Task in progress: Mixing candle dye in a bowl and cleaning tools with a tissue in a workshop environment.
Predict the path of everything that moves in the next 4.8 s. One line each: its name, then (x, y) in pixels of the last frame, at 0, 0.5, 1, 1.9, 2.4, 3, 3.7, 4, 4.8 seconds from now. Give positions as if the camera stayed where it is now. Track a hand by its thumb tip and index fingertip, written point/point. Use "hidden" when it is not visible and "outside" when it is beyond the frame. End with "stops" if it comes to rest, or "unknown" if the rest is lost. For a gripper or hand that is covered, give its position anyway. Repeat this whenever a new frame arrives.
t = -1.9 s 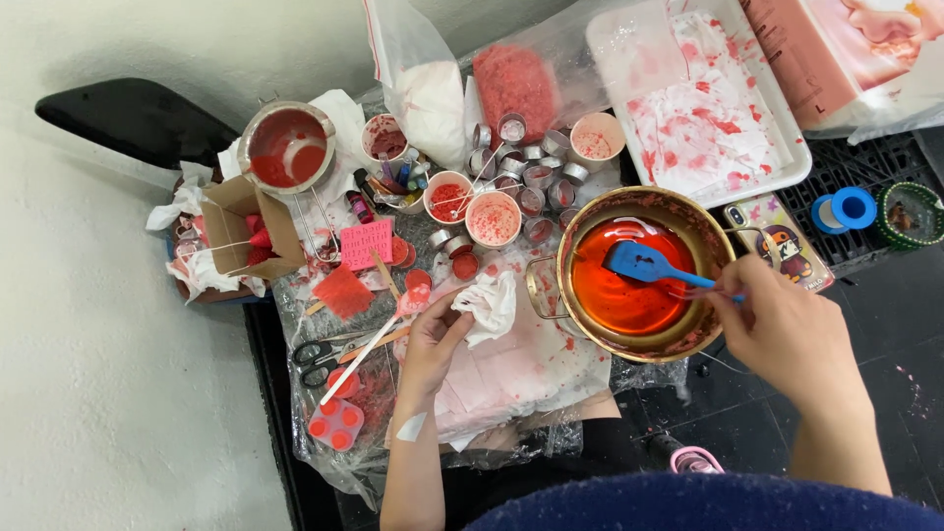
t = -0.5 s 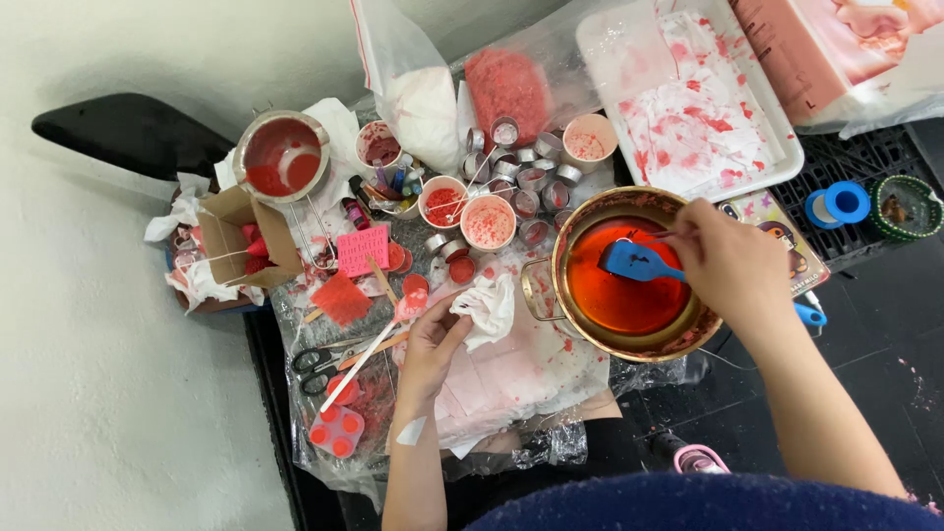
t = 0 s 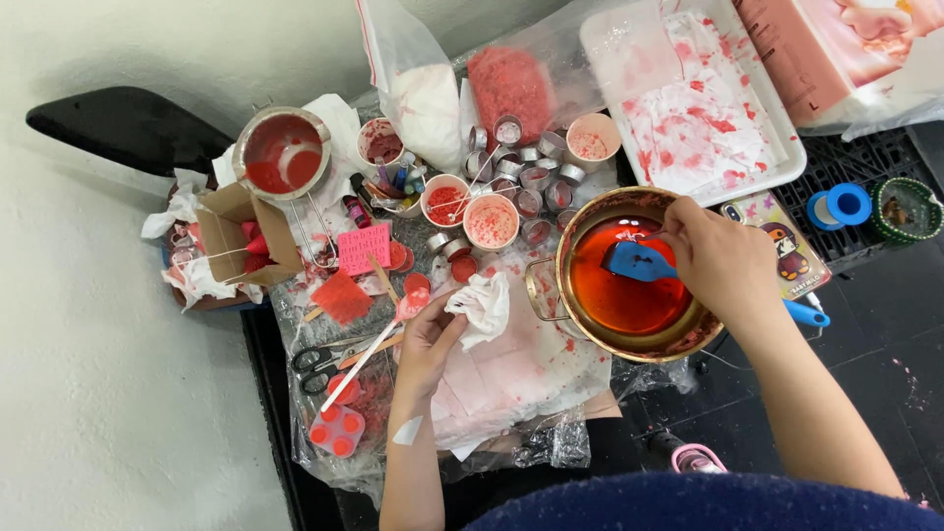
thin translucent pink stick tool: (649, 237) (672, 242) (672, 265) (682, 238) (670, 242) (679, 236) (678, 245) (674, 269) (715, 268)
right hand: (661, 233)/(677, 227) (683, 240)/(699, 239) (690, 268)/(706, 265) (677, 239)/(697, 232) (667, 246)/(688, 232) (675, 239)/(696, 231) (689, 244)/(704, 240) (695, 274)/(706, 263) (708, 273)/(733, 260)

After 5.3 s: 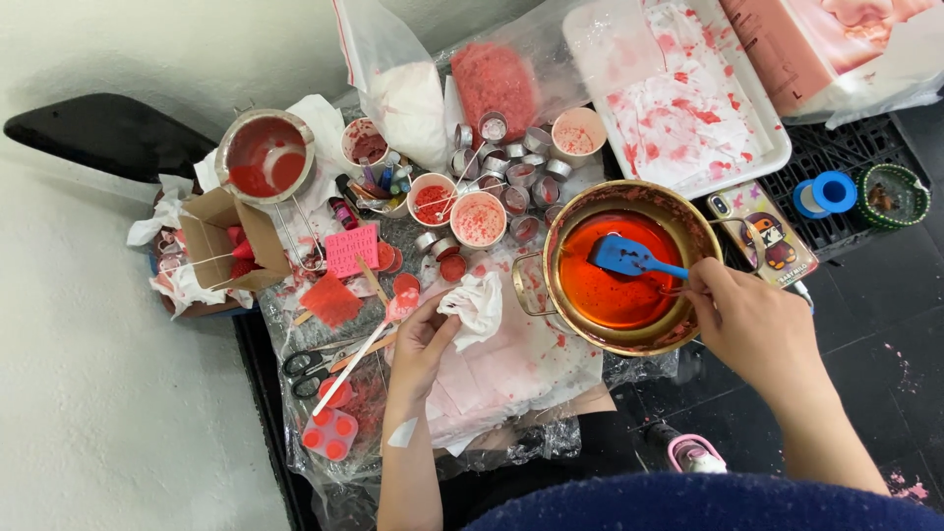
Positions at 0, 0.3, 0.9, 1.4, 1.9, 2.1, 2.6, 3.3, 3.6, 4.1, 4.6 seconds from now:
thin translucent pink stick tool: (674, 292) (675, 290) (675, 292) (671, 291) (674, 292) (684, 290) (662, 258) (682, 262) (662, 277) (658, 275) (673, 269)
right hand: (691, 292)/(702, 288) (687, 290)/(698, 284) (691, 291)/(702, 286) (685, 289)/(694, 287) (694, 289)/(703, 286) (703, 288)/(708, 283) (688, 255)/(695, 257) (704, 267)/(719, 271) (683, 281)/(691, 282) (678, 275)/(684, 273) (691, 268)/(713, 278)

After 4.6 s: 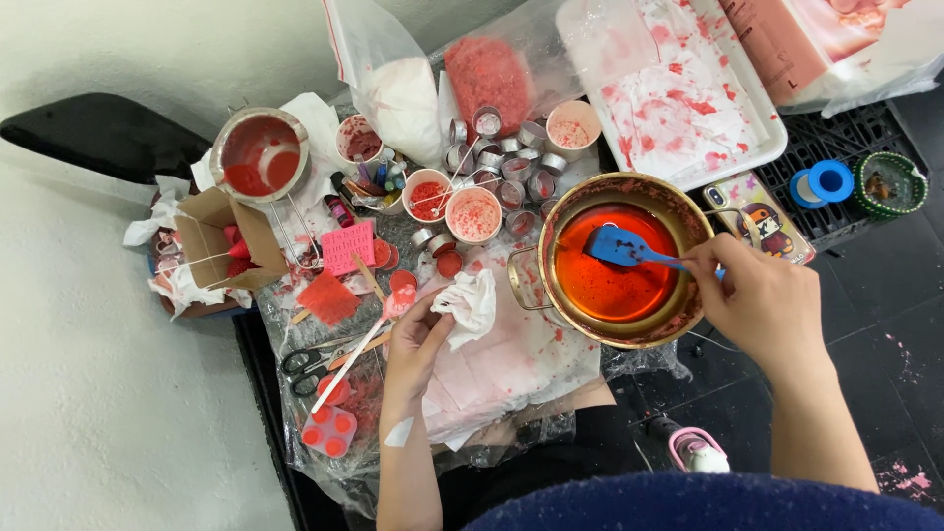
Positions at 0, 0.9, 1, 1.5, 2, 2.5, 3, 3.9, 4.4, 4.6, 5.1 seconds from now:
thin translucent pink stick tool: (668, 261) (672, 238) (672, 242) (684, 242) (676, 258) (668, 256) (671, 256) (662, 256) (674, 251) (673, 247) (657, 245)
right hand: (686, 260)/(709, 270) (692, 237)/(710, 237) (686, 241)/(708, 235) (703, 240)/(725, 234) (699, 264)/(717, 262) (695, 265)/(705, 261) (695, 261)/(705, 256) (692, 261)/(686, 256) (703, 252)/(705, 254) (698, 250)/(708, 247) (686, 248)/(693, 240)

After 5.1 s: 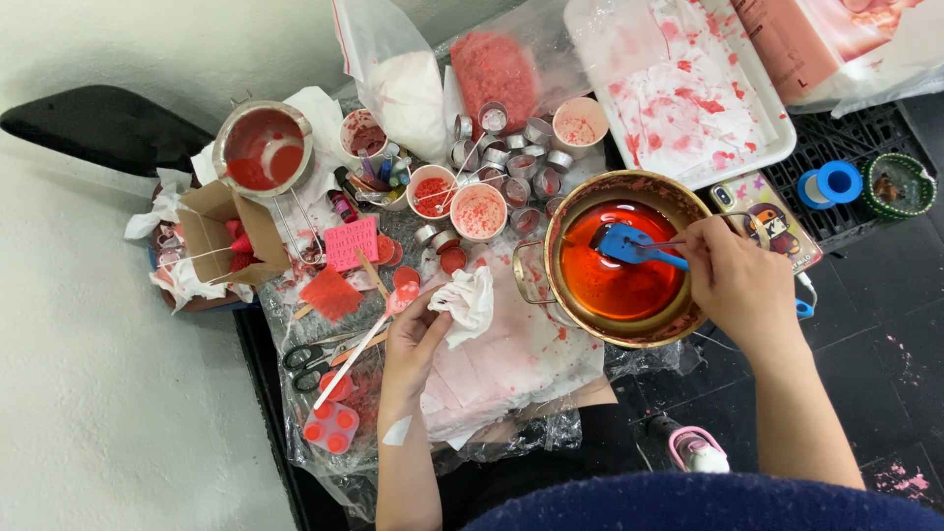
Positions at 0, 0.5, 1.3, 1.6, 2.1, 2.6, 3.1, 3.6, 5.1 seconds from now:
crumpled white tissue: (465, 302) (463, 304) (463, 304) (463, 304) (463, 304) (463, 304) (517, 316) (536, 332) (530, 304)
thin translucent pink stick tool: (661, 245) (663, 237) (658, 241) (664, 238) (655, 245) (652, 246) (617, 293) (543, 326) (740, 252)
left hand: (450, 317)/(447, 287) (448, 317)/(447, 288) (448, 318)/(446, 289) (448, 318)/(446, 289) (448, 318)/(446, 289) (448, 319)/(446, 288) (498, 332)/(495, 297) (514, 341)/(515, 311) (514, 311)/(509, 286)
right hand: (690, 247)/(697, 240) (692, 238)/(701, 238) (684, 239)/(693, 233) (695, 237)/(704, 237) (683, 246)/(690, 241) (680, 247)/(689, 245) (658, 291)/(680, 300) (578, 327)/(594, 329) (763, 273)/(768, 278)

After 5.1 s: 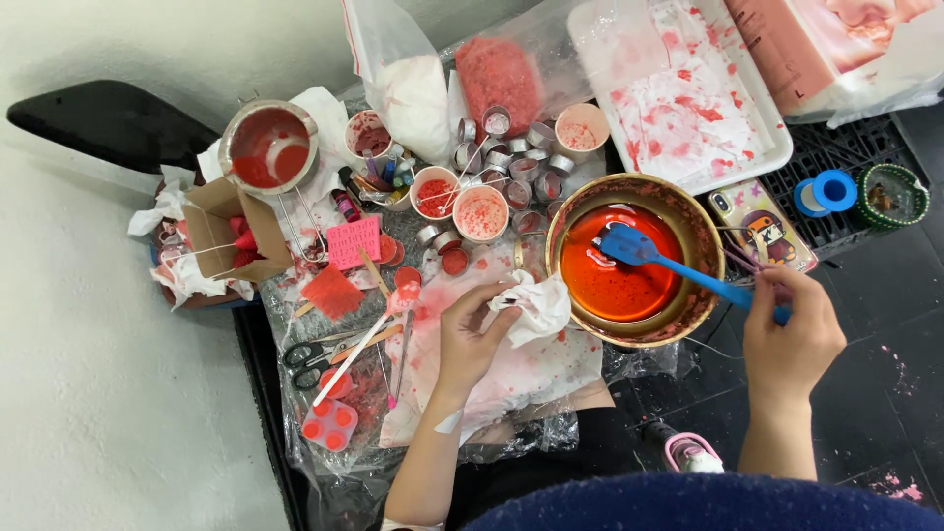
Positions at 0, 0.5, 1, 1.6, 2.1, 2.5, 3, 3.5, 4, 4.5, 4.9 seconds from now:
blue silicone spatula: (690, 274) (742, 272) (718, 278) (687, 270) (655, 264) (681, 274) (681, 274) (681, 274) (669, 276) (691, 269) (671, 258)
crumpled white tissue: (534, 307) (536, 300) (541, 318) (538, 320) (514, 320) (316, 307) (306, 325) (308, 321) (306, 330) stops
thin translucent pink stick tool: (742, 258) (813, 252) (782, 262) (733, 260) (661, 270) (587, 289) (363, 304) (352, 313) hidden hidden hidden
left hand: (518, 313)/(512, 288) (517, 304)/(515, 281) (523, 321)/(521, 297) (520, 323)/(519, 296) (497, 328)/(491, 301) (312, 318)/(295, 302) (318, 329)/(284, 321) (334, 334)/(298, 316) (530, 303)/(501, 251) (534, 287)/(517, 243) (529, 289)/(522, 241)
right hand: (765, 279)/(770, 284) (841, 280)/(841, 289) (808, 274)/(813, 280) (750, 276)/(755, 282) (674, 273)/(686, 273) (598, 294)/(611, 290) (379, 310)/(368, 298) (370, 309)/(361, 274) (700, 298)/(727, 255) (758, 305)/(778, 280) (720, 264)/(745, 234)

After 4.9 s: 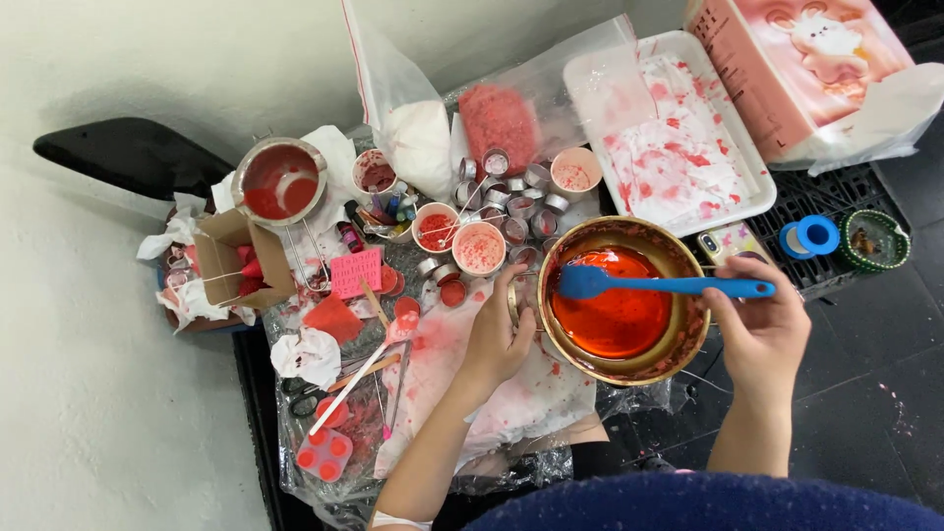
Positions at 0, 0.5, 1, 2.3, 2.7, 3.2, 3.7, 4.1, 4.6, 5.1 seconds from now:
blue silicone spatula: (664, 285) (674, 288) (660, 246) (618, 293) (636, 269) (617, 296) (658, 317) (646, 313) (646, 319) (663, 306)
left hand: (527, 312)/(521, 266) (529, 311)/(522, 266) (529, 317)/(524, 266) (519, 307)/(521, 265) (526, 307)/(520, 265) (534, 302)/(517, 266) (527, 303)/(513, 266) (534, 305)/(521, 288) (547, 316)/(517, 310) (536, 310)/(519, 307)
right hand: (711, 291)/(733, 263) (692, 284)/(709, 282) (681, 236)/(670, 235) (633, 306)/(629, 304) (658, 261)/(645, 265) (633, 298)/(628, 304) (681, 309)/(671, 327) (664, 314)/(657, 312) (664, 311)/(657, 320) (682, 295)/(674, 302)

